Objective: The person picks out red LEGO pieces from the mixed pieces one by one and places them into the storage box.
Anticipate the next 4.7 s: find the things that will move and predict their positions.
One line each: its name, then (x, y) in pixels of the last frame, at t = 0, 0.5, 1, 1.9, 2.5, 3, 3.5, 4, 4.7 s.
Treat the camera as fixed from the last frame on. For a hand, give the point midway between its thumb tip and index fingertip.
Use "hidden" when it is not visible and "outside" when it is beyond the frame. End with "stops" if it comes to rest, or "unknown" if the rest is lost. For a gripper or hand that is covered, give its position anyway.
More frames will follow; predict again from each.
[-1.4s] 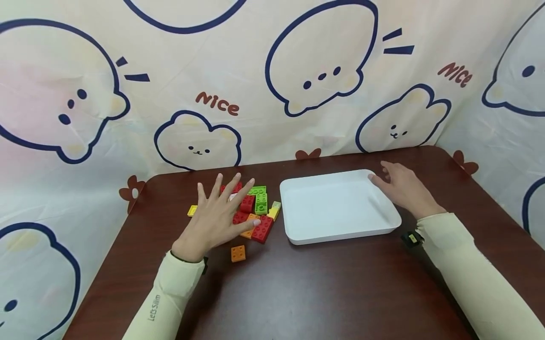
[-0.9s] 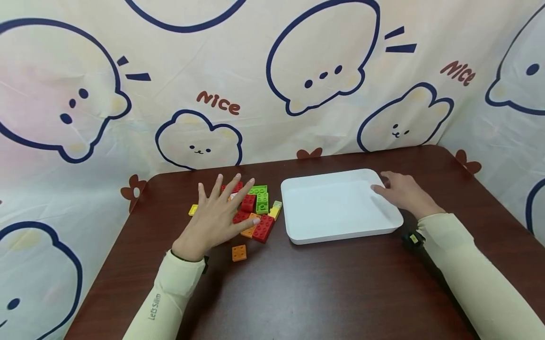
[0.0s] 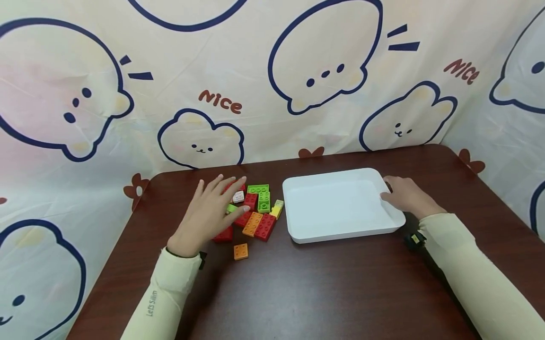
long red LEGO brick: (236, 186) (236, 186) (236, 186) (236, 186) (240, 187) (241, 189) (240, 187) (239, 186) (262, 172)
left hand: (241, 195) (219, 184) (231, 182) (238, 184) (236, 191) (237, 193) unknown

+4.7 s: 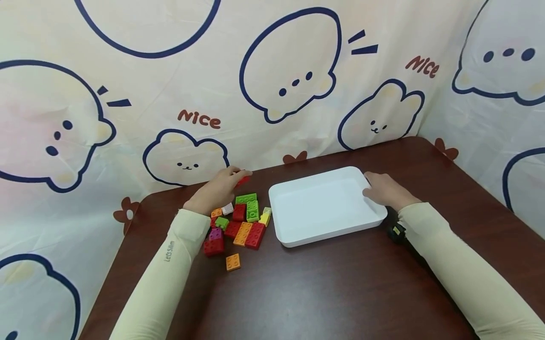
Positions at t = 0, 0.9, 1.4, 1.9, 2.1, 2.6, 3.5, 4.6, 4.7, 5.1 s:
long red LEGO brick: (242, 180) (273, 177) (288, 176) (301, 180) (305, 181) (316, 184) (328, 186) (337, 193) stops
left hand: (237, 185) (266, 180) (280, 181) (295, 185) (298, 185) (310, 188) (322, 189) (332, 196) stops

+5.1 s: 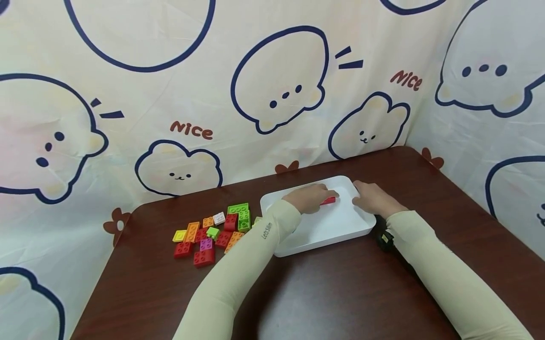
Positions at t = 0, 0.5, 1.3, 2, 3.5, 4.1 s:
left hand: (323, 203) (325, 203) (318, 200) (298, 201) (245, 210) (232, 214)

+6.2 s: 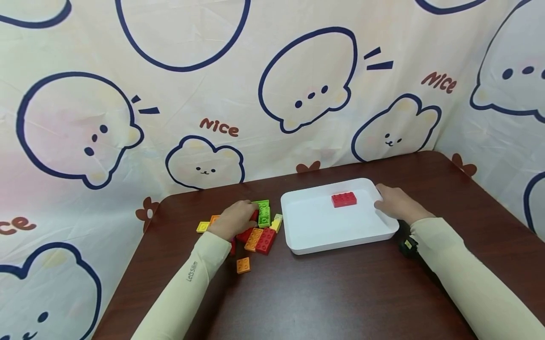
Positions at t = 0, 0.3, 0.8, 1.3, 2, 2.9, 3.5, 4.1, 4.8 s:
short red LEGO brick: (254, 215) (254, 215) (253, 214) (252, 209) (255, 208) (271, 201) (284, 200) (297, 199) (313, 198)
left hand: (252, 218) (253, 218) (251, 217) (251, 212) (254, 211) (268, 206) (282, 203) (295, 204) (309, 203)

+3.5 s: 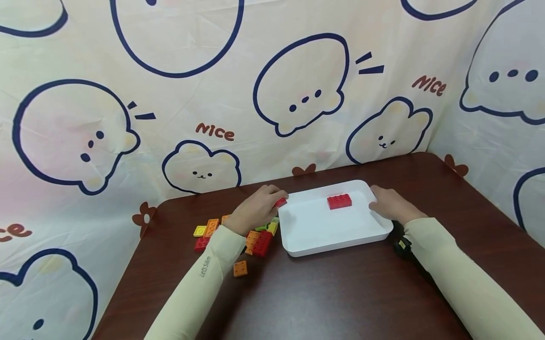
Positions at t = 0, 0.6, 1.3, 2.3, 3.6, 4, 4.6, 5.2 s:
short red LEGO brick: (280, 202) (293, 201) (308, 200) (321, 199) (324, 203) stops
left hand: (277, 205) (291, 206) (305, 205) (319, 203) (318, 206) (319, 207) (321, 204) (317, 199)

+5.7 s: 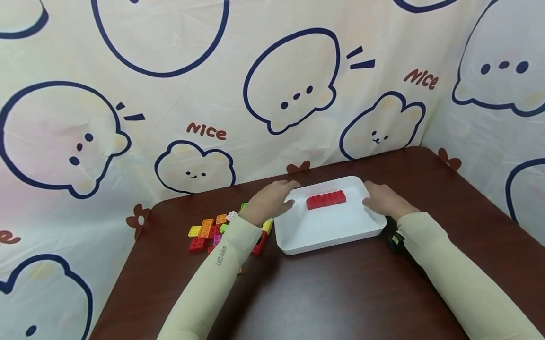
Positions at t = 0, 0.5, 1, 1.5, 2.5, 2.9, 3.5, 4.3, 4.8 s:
left hand: (292, 197) (273, 202) (255, 207) (237, 211) (212, 228) (211, 235) (212, 236) (214, 239) (214, 240)

